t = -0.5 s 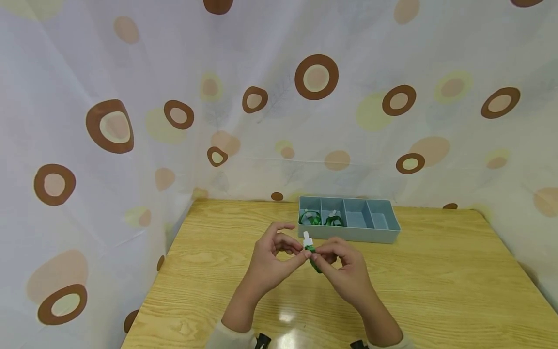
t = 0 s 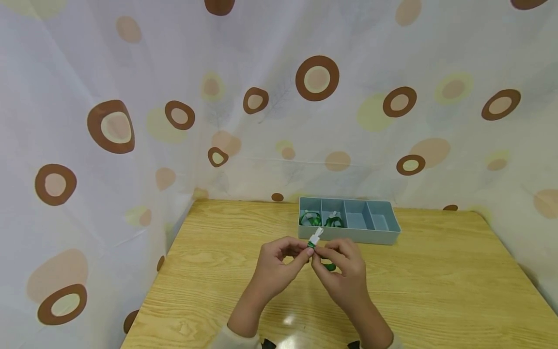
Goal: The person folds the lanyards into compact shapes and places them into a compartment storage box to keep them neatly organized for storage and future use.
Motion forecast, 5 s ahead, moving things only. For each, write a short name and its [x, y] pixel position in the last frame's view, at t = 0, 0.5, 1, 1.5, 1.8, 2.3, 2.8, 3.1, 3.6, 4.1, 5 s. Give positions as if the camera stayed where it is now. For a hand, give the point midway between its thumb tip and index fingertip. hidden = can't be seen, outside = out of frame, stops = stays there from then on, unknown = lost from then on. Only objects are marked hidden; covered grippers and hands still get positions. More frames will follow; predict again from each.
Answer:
green lanyard with white clip: [316, 249] [317, 251] [315, 258] [307, 250] [300, 244] [295, 244] [300, 249] [303, 246] [307, 247] stops
left hand: [318, 248] [317, 243] [321, 247] [312, 240] [301, 231] [296, 229] [303, 235] [306, 237] [312, 241] [317, 246] [319, 248]
right hand: [319, 248] [317, 249] [316, 254] [312, 258] [312, 264] [306, 276] [311, 278] [314, 266] [317, 255] stops

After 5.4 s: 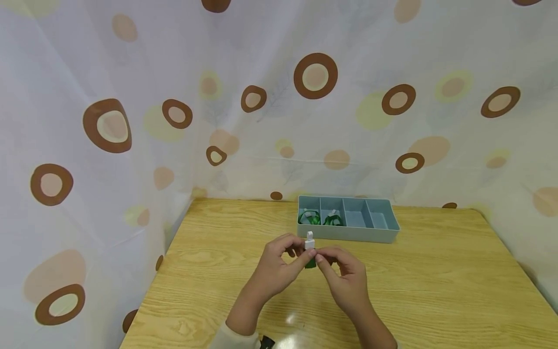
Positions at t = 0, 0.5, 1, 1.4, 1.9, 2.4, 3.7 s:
green lanyard with white clip: [310, 252] [310, 255] [311, 262] [318, 258] [334, 257] [344, 252] [363, 213]
left hand: [319, 249] [318, 250] [320, 257] [324, 261] [313, 223] [309, 225] [307, 226]
right hand: [321, 253] [321, 252] [320, 262] [326, 261] [341, 257] [351, 252] [365, 215]

